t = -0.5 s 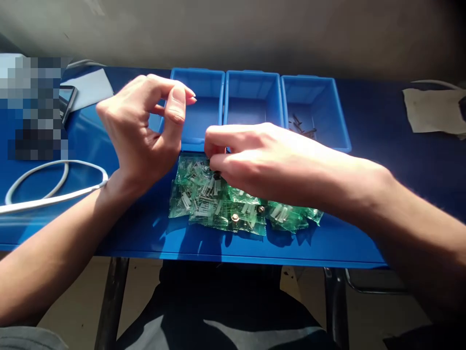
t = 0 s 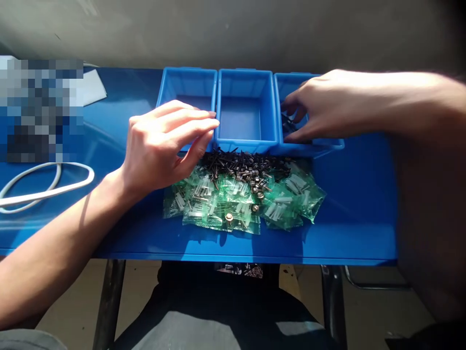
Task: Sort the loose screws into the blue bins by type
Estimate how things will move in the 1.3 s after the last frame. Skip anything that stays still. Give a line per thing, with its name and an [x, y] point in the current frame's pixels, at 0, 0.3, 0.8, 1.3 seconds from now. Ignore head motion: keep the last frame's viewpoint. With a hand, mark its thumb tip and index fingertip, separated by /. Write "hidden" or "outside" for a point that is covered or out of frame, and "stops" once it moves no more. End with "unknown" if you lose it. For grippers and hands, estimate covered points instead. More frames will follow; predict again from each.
bunch of black screws: hidden [290, 125] [287, 119] [280, 118]
left hand: [206, 137]/[223, 129] [207, 138]/[220, 129] [205, 134]/[218, 128] [201, 129]/[213, 124]

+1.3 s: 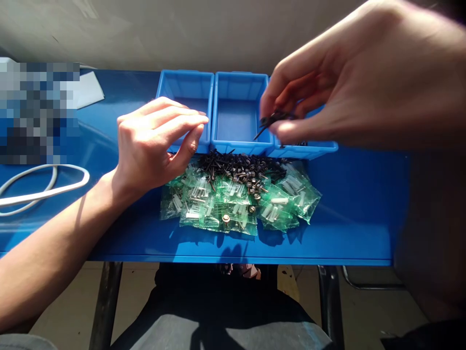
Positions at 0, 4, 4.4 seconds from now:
left hand: [197, 131]/[209, 126] [203, 142]/[211, 135] [205, 143]/[213, 134]
right hand: [268, 136]/[255, 133] [287, 143]/[294, 138] [278, 138]/[278, 132]

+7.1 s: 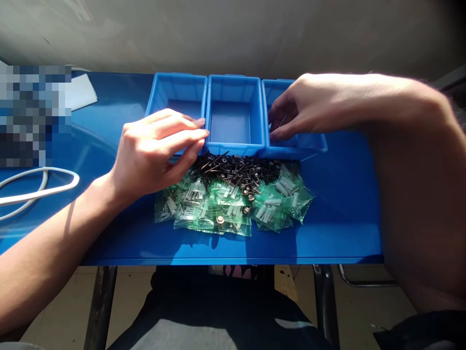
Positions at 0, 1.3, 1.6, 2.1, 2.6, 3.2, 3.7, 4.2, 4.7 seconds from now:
right hand: [272, 136]/[269, 133] [282, 142]/[270, 142] unknown

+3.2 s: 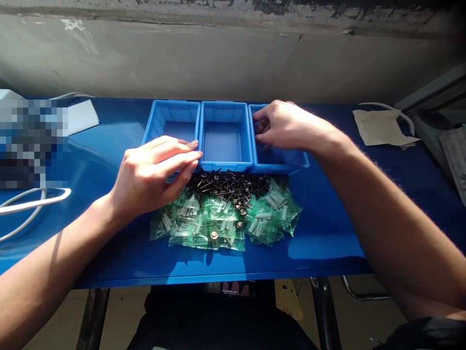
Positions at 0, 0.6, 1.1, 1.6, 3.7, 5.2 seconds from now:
right hand: [258, 139]/[252, 140] [259, 156]/[256, 161] [257, 155]/[259, 146] [259, 159]/[259, 150] [274, 156]/[278, 160] [259, 161]/[264, 148]

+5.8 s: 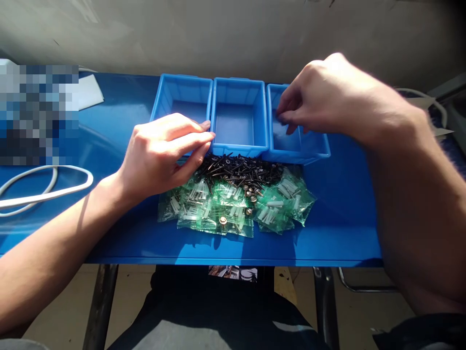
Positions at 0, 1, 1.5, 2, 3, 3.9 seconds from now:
black screw: hidden hidden hidden [227, 171] [295, 137] hidden
left hand: [202, 149]/[215, 142] [218, 145]/[220, 134] [202, 155]/[214, 149] [220, 166]/[227, 166] [210, 157]/[220, 149] [226, 171]/[231, 168]
right hand: [282, 120]/[274, 123] [240, 173]/[229, 177] [238, 164]/[217, 165] [242, 172]/[226, 174] [238, 175]/[231, 177] [250, 162]/[237, 174]

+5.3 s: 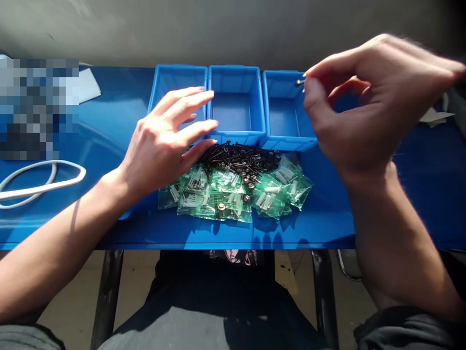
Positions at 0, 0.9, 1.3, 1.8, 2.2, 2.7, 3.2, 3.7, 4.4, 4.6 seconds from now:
left hand: [210, 141]/[222, 129] [204, 137]/[219, 129] [204, 138]/[218, 134] [205, 137]/[216, 133] [206, 137]/[217, 138] [206, 138]/[221, 134] [205, 139]/[223, 133] [206, 138]/[217, 131] [205, 140]/[220, 136] [205, 139]/[219, 136]
right hand: [306, 78]/[298, 87] [245, 153]/[233, 157] [291, 95]/[274, 102] [250, 136]/[252, 133] [243, 146]/[237, 145] [234, 156]/[229, 163] [264, 127]/[246, 135] [240, 158]/[235, 168] [293, 93]/[268, 95] [293, 98]/[269, 96]

